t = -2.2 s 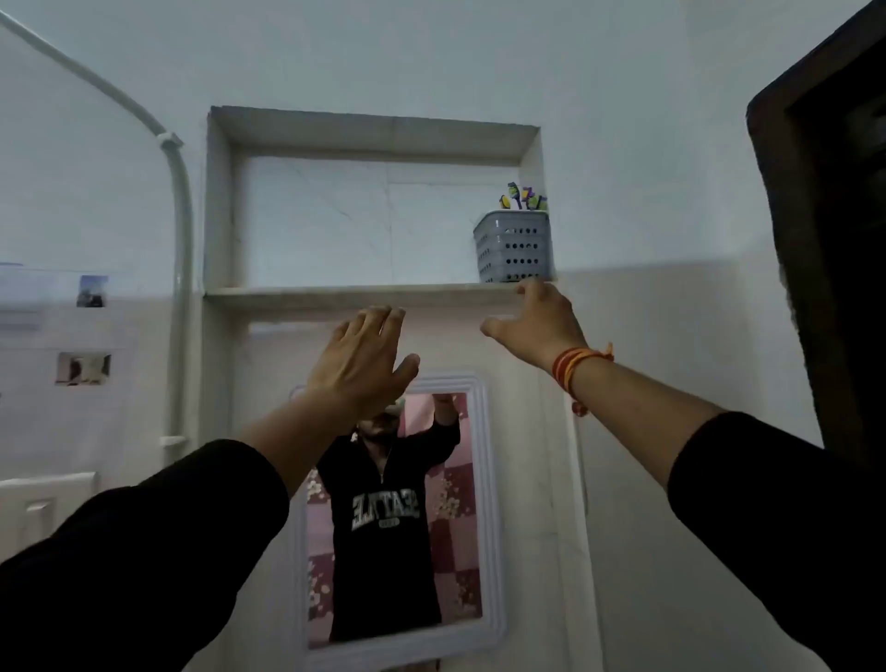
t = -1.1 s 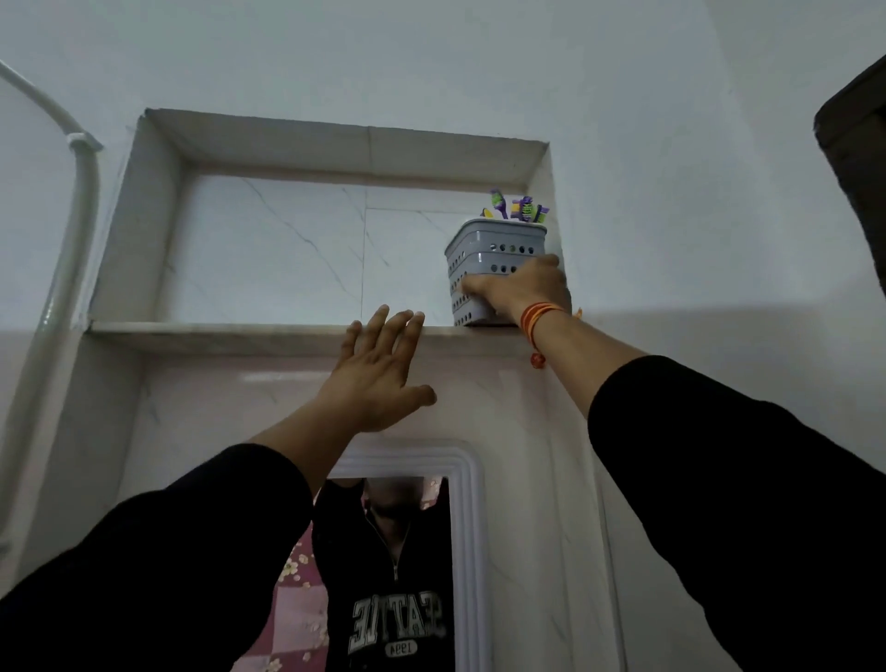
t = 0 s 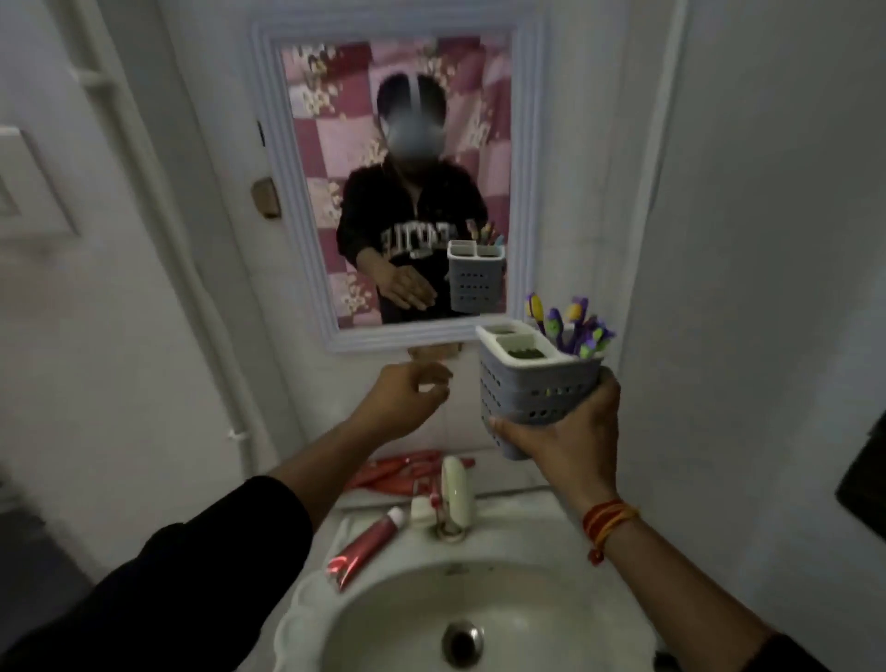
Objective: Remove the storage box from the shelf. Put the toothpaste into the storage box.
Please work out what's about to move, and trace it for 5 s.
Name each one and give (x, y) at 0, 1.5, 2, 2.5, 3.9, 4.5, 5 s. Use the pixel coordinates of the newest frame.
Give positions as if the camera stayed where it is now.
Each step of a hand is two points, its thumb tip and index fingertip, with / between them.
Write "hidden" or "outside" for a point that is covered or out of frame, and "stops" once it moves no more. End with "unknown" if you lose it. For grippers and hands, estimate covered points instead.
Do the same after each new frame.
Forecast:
gray perforated storage box with toothbrushes: (537, 388) (516, 483) (515, 485) stops
long red toothpaste tube: hidden hidden hidden (482, 439) (528, 462) stops
red toothpaste tube with red cap: hidden hidden hidden hidden (437, 462) (493, 497) (508, 520)
left hand: (443, 391)/(448, 381) (531, 448)/(530, 450) unknown
right hand: (488, 424)/(581, 361) (503, 540)/(532, 497) (505, 542)/(530, 505) (503, 541)/(529, 504) (508, 547)/(525, 532) (511, 557)/(527, 510) (500, 536)/(524, 517)

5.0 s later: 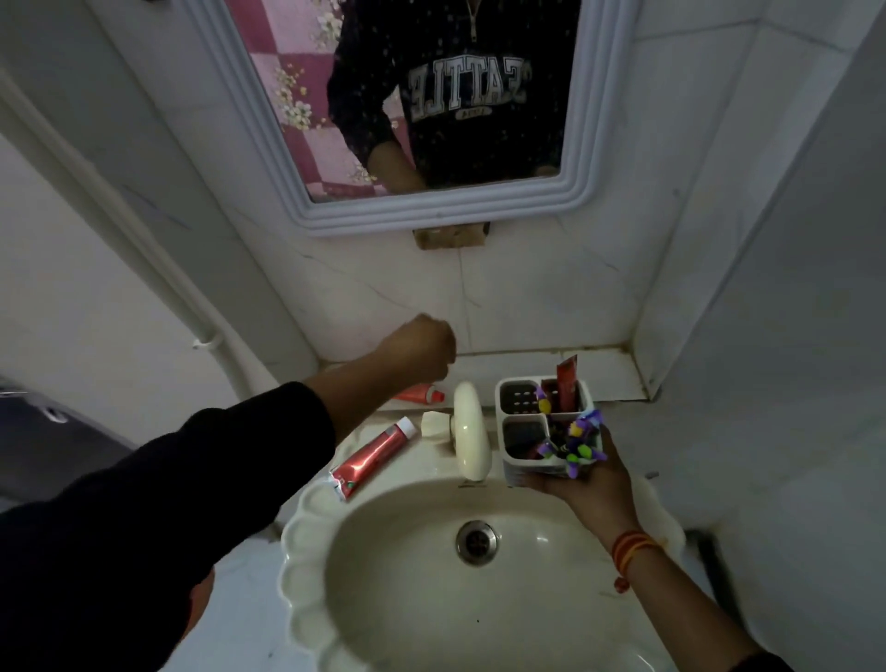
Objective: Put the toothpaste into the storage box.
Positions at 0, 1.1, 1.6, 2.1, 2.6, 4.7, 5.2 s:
flattened red toothpaste tube: hidden (504, 362) (527, 444) stops
shiny red toothpaste tube with white cap: (371, 459) (371, 459) (371, 459) (373, 459) (397, 396) (527, 395) (527, 395)
slim orange-red toothpaste tube: (415, 395) (415, 395) (415, 395) (415, 395) (415, 395) (500, 381) (514, 400)
left hand: (435, 364)/(441, 358) (498, 378)/(526, 344) (553, 378)/(530, 377) (390, 441)/(385, 423) (415, 415)/(406, 375) (512, 380)/(484, 361) (516, 354)/(493, 366)
right hand: (519, 477)/(552, 442) (524, 477)/(559, 437) (532, 483)/(564, 428) (525, 485)/(558, 433) (526, 484)/(557, 435) (531, 469)/(551, 434) (528, 448)/(554, 424)

